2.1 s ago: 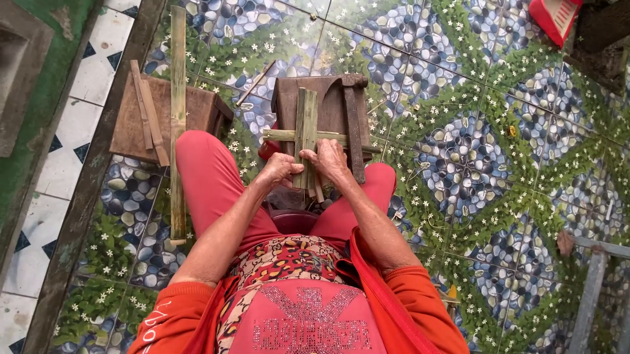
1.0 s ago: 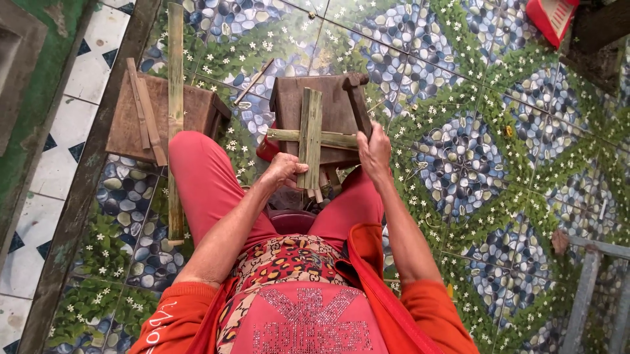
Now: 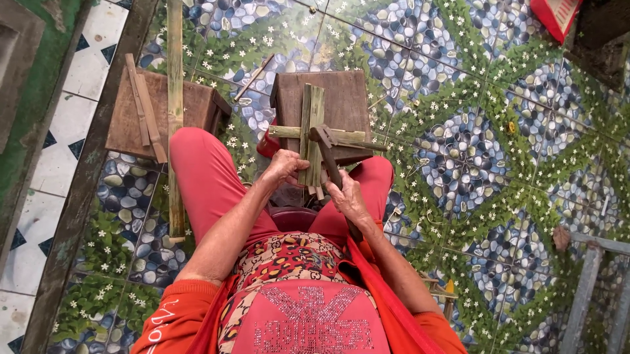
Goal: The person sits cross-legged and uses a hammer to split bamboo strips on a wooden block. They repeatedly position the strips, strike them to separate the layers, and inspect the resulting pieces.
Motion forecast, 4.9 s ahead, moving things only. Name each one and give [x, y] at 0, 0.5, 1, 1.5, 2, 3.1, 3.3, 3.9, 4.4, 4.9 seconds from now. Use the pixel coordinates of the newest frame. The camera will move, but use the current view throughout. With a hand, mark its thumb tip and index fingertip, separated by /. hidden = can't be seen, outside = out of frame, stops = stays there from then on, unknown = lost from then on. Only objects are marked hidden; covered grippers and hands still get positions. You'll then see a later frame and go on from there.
claw hammer: [334, 172] [339, 171] [343, 166] [340, 175] [337, 168] [341, 170] [350, 162] [351, 154] [358, 167] [361, 167]
crossed bamboo strip assembly: [312, 135] [314, 137] [313, 137] [315, 133] [315, 133] [318, 130] [322, 126] stops
left hand: [310, 164]/[303, 164] [311, 164]/[305, 164] [311, 164]/[305, 163] [310, 162]/[306, 164] [311, 161]/[306, 164] [310, 161]/[307, 165] [311, 163]/[305, 166] [311, 162]/[307, 166] [306, 161]/[304, 165] [291, 151]/[295, 154]
right hand: [328, 182]/[330, 182] [329, 185]/[333, 184] [334, 184]/[337, 180] [332, 190]/[336, 191] [331, 184]/[336, 183] [332, 184]/[339, 186] [337, 178]/[342, 181] [332, 170]/[338, 175] [343, 178]/[348, 184] [346, 173]/[350, 181]

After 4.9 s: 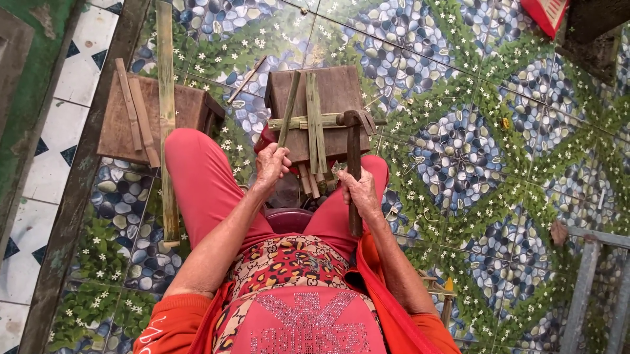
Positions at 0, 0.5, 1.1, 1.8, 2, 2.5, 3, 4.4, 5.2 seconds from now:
claw hammer: [353, 164] [353, 167] [354, 175] [354, 167] [353, 170] [355, 171] [344, 171] [334, 172] [348, 161]
short green bamboo stick: [287, 116] [276, 87] [301, 97] stops
left hand: [284, 150]/[288, 153] [258, 119]/[264, 114] [274, 112]/[275, 109] [329, 157]/[311, 152] [332, 151]/[308, 138] [320, 157]/[306, 145] [319, 167]/[302, 167] [319, 167]/[319, 172] [319, 167]/[319, 177]
right hand: [339, 171]/[344, 179] [339, 174]/[343, 183] [340, 181]/[344, 191] [339, 171]/[343, 183] [338, 176]/[342, 185] [339, 176]/[343, 188] [329, 178]/[334, 187] [328, 187]/[331, 184] [334, 177]/[342, 180]

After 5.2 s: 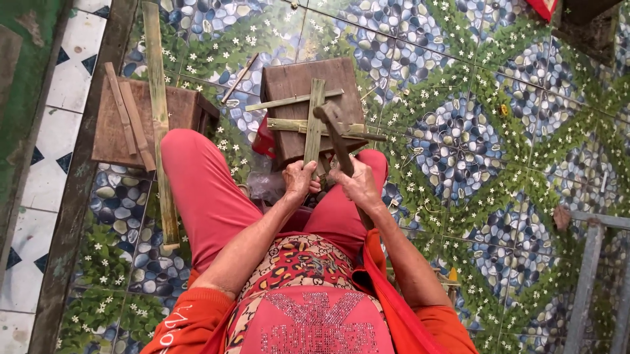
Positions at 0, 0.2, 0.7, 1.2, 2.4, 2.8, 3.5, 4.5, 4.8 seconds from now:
claw hammer: [343, 155] [352, 145] [337, 160] [365, 139] [353, 101] stops
crossed bamboo strip assembly: [314, 127] [315, 127] [315, 127] [317, 129] [310, 140] [309, 143] [290, 150] [295, 157] [290, 151]
left hand: [314, 163]/[316, 173] [315, 164]/[316, 173] [315, 164]/[317, 174] [317, 164]/[317, 171] [307, 175]/[306, 181] [308, 178]/[307, 182] [293, 175]/[296, 175] [277, 158]/[271, 160] [285, 158]/[270, 157]
right hand: [330, 172]/[338, 175] [335, 165]/[342, 171] [325, 178]/[335, 177] [351, 156]/[360, 157] [329, 153]/[326, 139] [325, 148]/[323, 144] [317, 161]/[317, 150] [311, 177]/[308, 171] [307, 177]/[300, 167]

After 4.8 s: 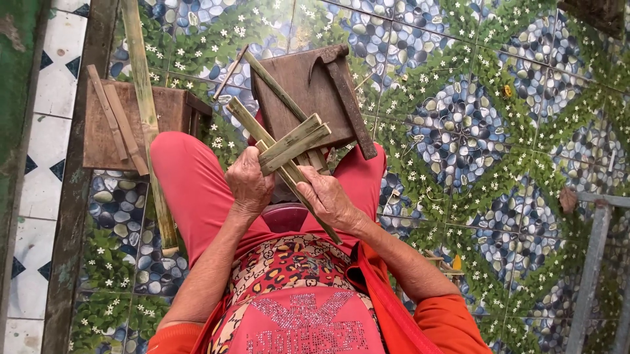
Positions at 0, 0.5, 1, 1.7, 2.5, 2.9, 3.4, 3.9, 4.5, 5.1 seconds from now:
crossed bamboo strip assembly: [282, 154] [284, 143] [303, 111] [303, 109] [310, 113] [314, 116] [321, 114] [323, 119] [341, 127] [344, 135]
left hand: [278, 160]/[262, 160] [270, 147]/[261, 145] [297, 180]/[297, 177] [292, 170]/[299, 191] [294, 169]/[302, 190] [298, 170]/[308, 198] [309, 180]/[307, 188] [315, 188]/[317, 195] [325, 189]/[323, 203] [326, 193]/[328, 202]
right hand: [300, 181]/[293, 171] [303, 174]/[295, 160] [313, 150]/[310, 136] [308, 154]/[314, 133] [317, 155]/[320, 133] [320, 164]/[322, 143] [318, 162]/[322, 147] [325, 161]/[331, 146] [333, 176]/[323, 175] [343, 172]/[331, 178]

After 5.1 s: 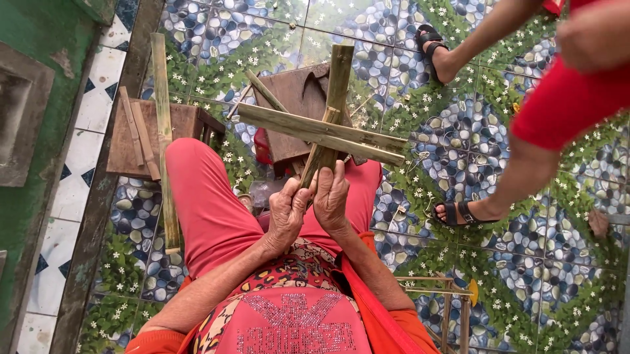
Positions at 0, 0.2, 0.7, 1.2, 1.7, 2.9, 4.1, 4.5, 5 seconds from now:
crossed bamboo strip assembly: [326, 134] [324, 136] [320, 142] [313, 142] [300, 143] [302, 149] [279, 140] [280, 137] [284, 134]
left hand: [307, 186]/[311, 196] [305, 189]/[306, 201] [295, 195]/[292, 208] [283, 188]/[280, 205] [281, 177]/[283, 200] [281, 168]/[286, 199] [274, 165]/[283, 194] [270, 168]/[280, 185] [275, 170]/[286, 195]
right hand: [326, 168]/[316, 176] [327, 170]/[319, 180] [334, 179]/[327, 166] [330, 180]/[315, 183] [315, 177]/[299, 183] [306, 178]/[303, 167] [267, 228]/[287, 158] [269, 215]/[270, 181] [278, 216]/[292, 179]

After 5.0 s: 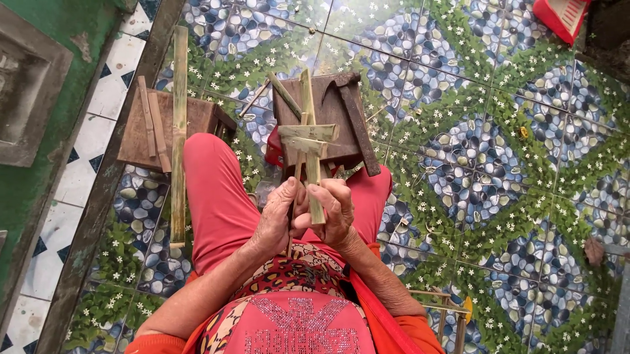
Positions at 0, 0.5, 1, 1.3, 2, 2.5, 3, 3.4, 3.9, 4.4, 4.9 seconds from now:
crossed bamboo strip assembly: [308, 141] [303, 131] [308, 144] [313, 153] [307, 152] [302, 178] [313, 192] [310, 187] [315, 181] stops
left hand: [294, 175]/[303, 201] [289, 178]/[303, 200] [291, 185]/[299, 207] [291, 188]/[299, 214] [286, 187]/[293, 212] [286, 201]/[284, 225] [286, 203]/[280, 230] [284, 197]/[281, 226] [287, 196]/[281, 213] [291, 197]/[281, 210] [288, 196]/[279, 209]
right hand: [295, 221]/[313, 186] [305, 208]/[315, 179] [306, 199]/[312, 192] [320, 201]/[328, 197] [299, 206]/[310, 198] [382, 139]/[352, 122] [336, 91]/[327, 117] [322, 112]/[308, 136] [306, 100]/[308, 142] [304, 111]/[313, 148] [297, 109]/[307, 148]

